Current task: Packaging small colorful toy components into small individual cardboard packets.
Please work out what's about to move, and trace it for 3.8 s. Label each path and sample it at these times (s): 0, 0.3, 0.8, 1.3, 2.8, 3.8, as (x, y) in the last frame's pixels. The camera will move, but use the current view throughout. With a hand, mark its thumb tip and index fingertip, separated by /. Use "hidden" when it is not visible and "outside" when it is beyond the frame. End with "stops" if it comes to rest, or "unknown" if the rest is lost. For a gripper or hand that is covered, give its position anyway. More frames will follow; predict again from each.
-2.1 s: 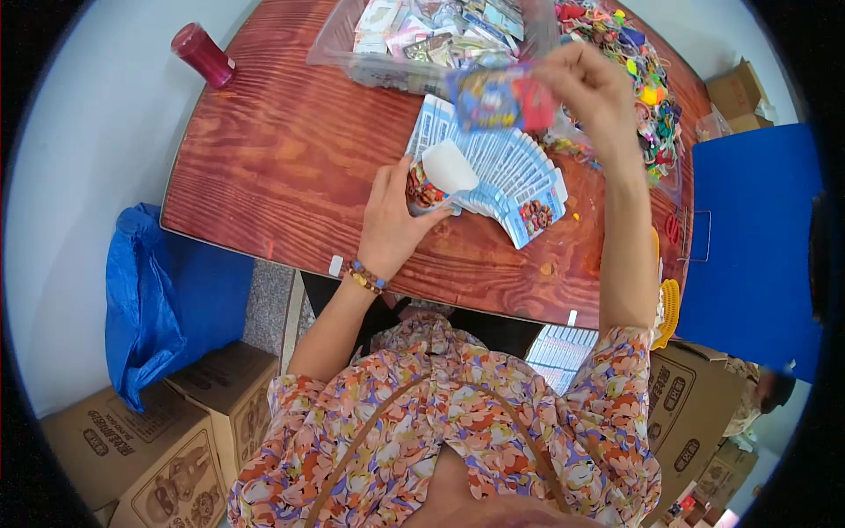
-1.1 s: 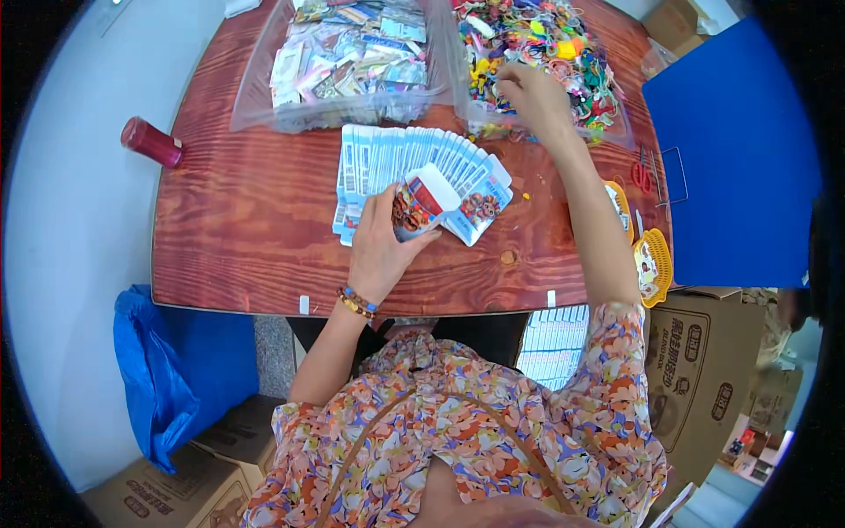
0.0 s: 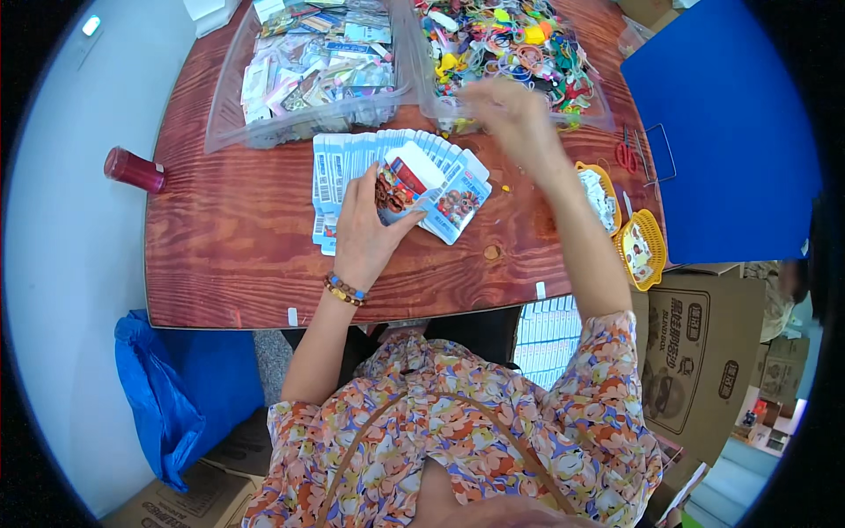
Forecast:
light blue cartoon-printed cardboard packet: (403, 185) (418, 191) (447, 184) (468, 203) (492, 229) (472, 211)
lilac elastic loop: hidden hidden (517, 89) (483, 172) hidden hidden
left hand: (419, 215)/(377, 165) (430, 222)/(391, 172) (453, 217)/(415, 165) (471, 236)/(441, 181) (493, 259)/(479, 197) (484, 241)/(448, 190)
right hand: (471, 105)/(463, 95) (513, 70)/(516, 63) (543, 78)/(531, 84) (506, 180)/(500, 171) (601, 206)/(599, 206) (483, 234)/(494, 211)

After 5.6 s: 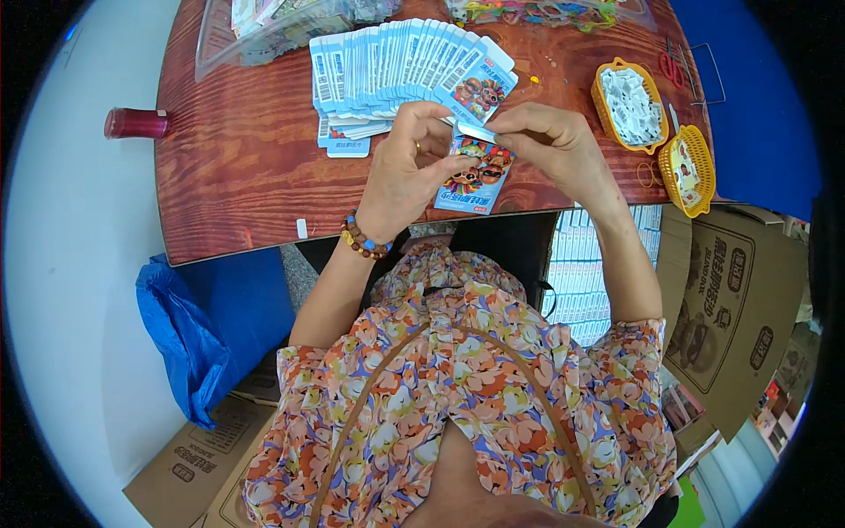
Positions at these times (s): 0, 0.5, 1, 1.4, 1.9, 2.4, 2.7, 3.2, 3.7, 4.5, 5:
light blue cartoon-printed cardboard packet: (475, 172) (478, 182) (473, 184) (472, 196) (474, 196) (476, 185) (493, 181) (649, 258) hidden hidden hidden
light blue cartoon-printed cardboard packet: (478, 87) (478, 87) (478, 87) (478, 87) (478, 87) (478, 87) (478, 87) (478, 87) (478, 87) (452, 82) (434, 105)
left hand: (471, 160)/(447, 119) (470, 167)/(476, 127) (469, 165)/(475, 128) (471, 176)/(480, 143) (476, 176)/(484, 143) (470, 162)/(472, 129) (485, 169)/(493, 145) (494, 196)/(499, 155) (393, 126)/(387, 103) (448, 106)/(418, 74) (422, 121)/(397, 93)
right hand: (504, 141)/(490, 131) (502, 151)/(494, 136) (504, 162)/(490, 144) (503, 170)/(491, 155) (506, 177)/(494, 157) (502, 178)/(500, 148) (514, 173)/(510, 147) (655, 247)/(659, 253) (643, 208)/(648, 204) (629, 183)/(635, 162) (456, 62)/(448, 57)

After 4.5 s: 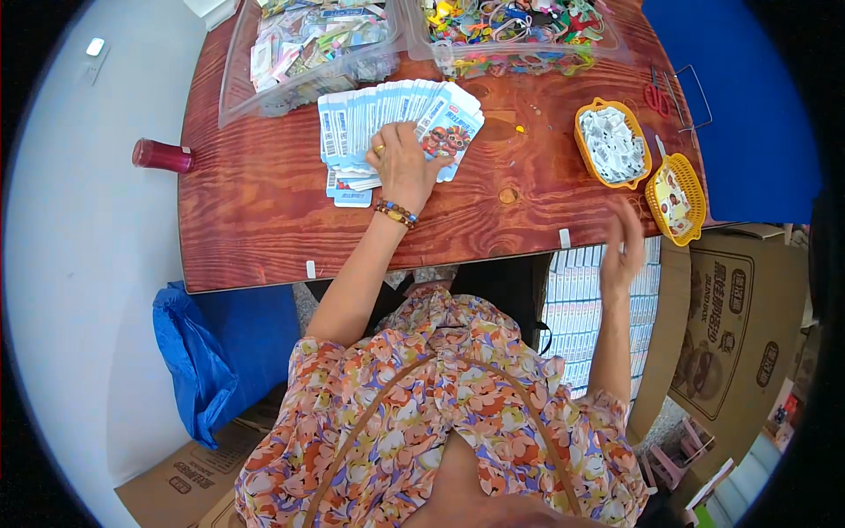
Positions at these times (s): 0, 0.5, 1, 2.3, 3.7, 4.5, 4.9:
light blue cartoon-printed cardboard packet: (446, 137) (426, 161) (398, 159) (421, 220) (427, 229) (323, 187) (331, 198)
left hand: (444, 159)/(415, 130) (416, 176)/(394, 150) (418, 185)/(370, 146) (413, 219)/(394, 179) (422, 223)/(414, 183) (353, 197)/(308, 167) (362, 214)/(316, 183)
right hand: (614, 220)/(618, 199) (442, 121)/(436, 117) (449, 131)/(451, 108) (431, 158)/(430, 159) (446, 199)/(426, 182) (349, 82)/(353, 80) (375, 39)/(373, 27)

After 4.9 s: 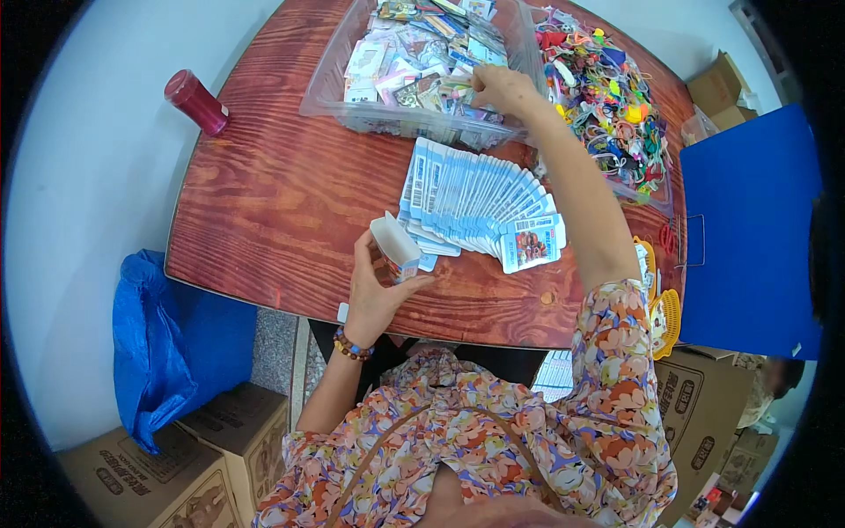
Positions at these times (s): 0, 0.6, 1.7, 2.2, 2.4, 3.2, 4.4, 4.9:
light blue cartoon-printed cardboard packet: (397, 249) (436, 228) (488, 239) (494, 224) (504, 221) (493, 211) (511, 220) (522, 232)
pale pink elastic loop: hidden hidden hidden hidden hidden hidden (613, 133) (571, 208)
left hand: (430, 279)/(384, 226) (450, 262)/(412, 209) (488, 266)/(471, 214) (498, 256)/(479, 200) (504, 253)/(487, 197) (494, 240)/(474, 189) (509, 253)/(494, 200) (523, 264)/(508, 210)
right hand: (477, 101)/(478, 88) (538, 91)/(534, 84) (580, 176)/(578, 161) (549, 140)/(554, 129) (548, 136)/(557, 133) (596, 155)/(595, 147) (621, 120)/(620, 124) (594, 185)/(584, 190)

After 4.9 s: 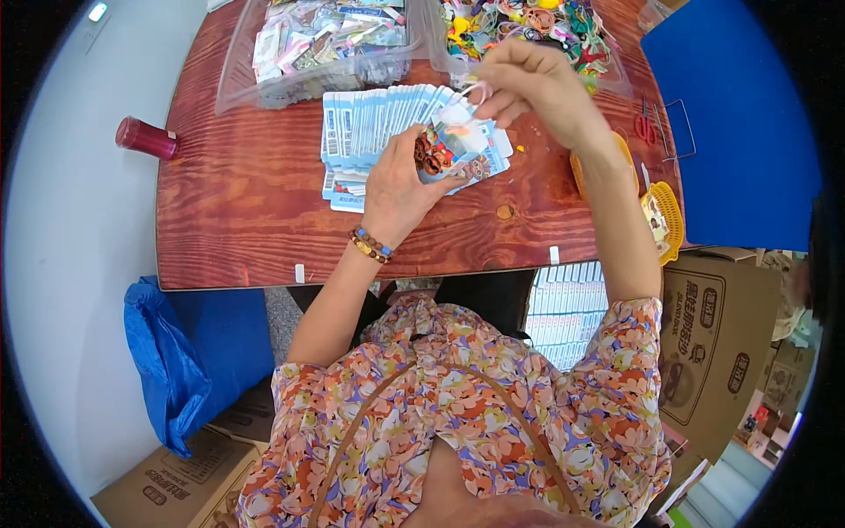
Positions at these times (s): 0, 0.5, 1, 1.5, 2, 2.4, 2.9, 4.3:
light blue cartoon-printed cardboard packet: (445, 147) (439, 155) (473, 164) (507, 188) (509, 191) (513, 192) (518, 194) (521, 196)
pale pink elastic loop: (469, 100) (458, 138) hidden hidden hidden hidden hidden hidden
left hand: (458, 180)/(421, 129) (453, 186)/(413, 134) (480, 197)/(450, 143) (509, 224)/(491, 162) (510, 225)/(495, 163) (512, 228)/(501, 166) (515, 227)/(508, 167) (519, 230)/(510, 167)
right hand: (484, 67)/(479, 77) (471, 136)/(465, 125) (510, 156)/(505, 143) (595, 176)/(600, 174) (588, 184)/(592, 184) (608, 174)/(608, 173) (606, 192)/(606, 189) (622, 168)/(618, 165)

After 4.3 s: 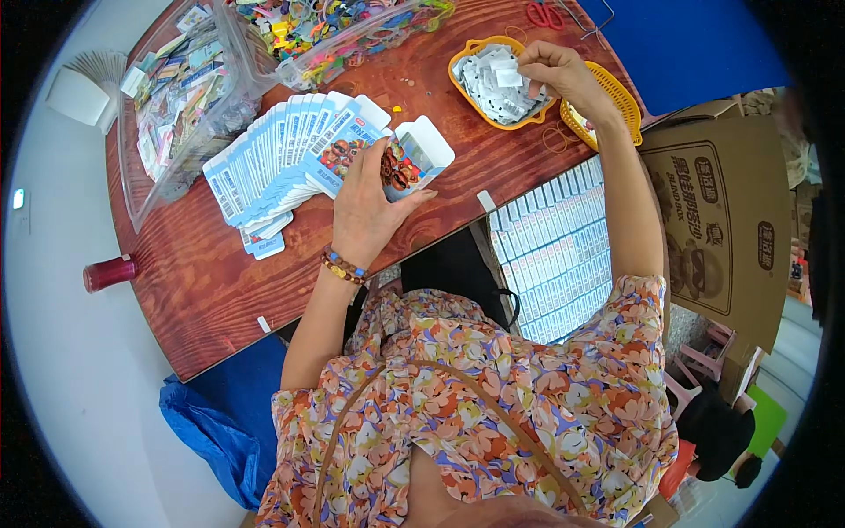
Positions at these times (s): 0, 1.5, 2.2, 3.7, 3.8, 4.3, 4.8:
light blue cartoon-printed cardboard packet: (412, 160) (429, 151) (422, 154) (360, 207) (359, 207) (366, 221) (369, 228)
small yellow card: hidden (580, 99) (527, 98) hidden hidden hidden hidden
left hand: (429, 195)/(384, 138) (445, 184)/(400, 127) (436, 187)/(393, 136) (349, 214)/(334, 181) (352, 214)/(338, 186) (357, 228)/(335, 195) (357, 227)/(335, 187)
right hand: (521, 70)/(517, 68) (580, 109)/(589, 104) (538, 95)/(533, 86) (379, 186)/(365, 169) (377, 183)/(367, 170) (373, 186)/(355, 175) (378, 193)/(361, 185)

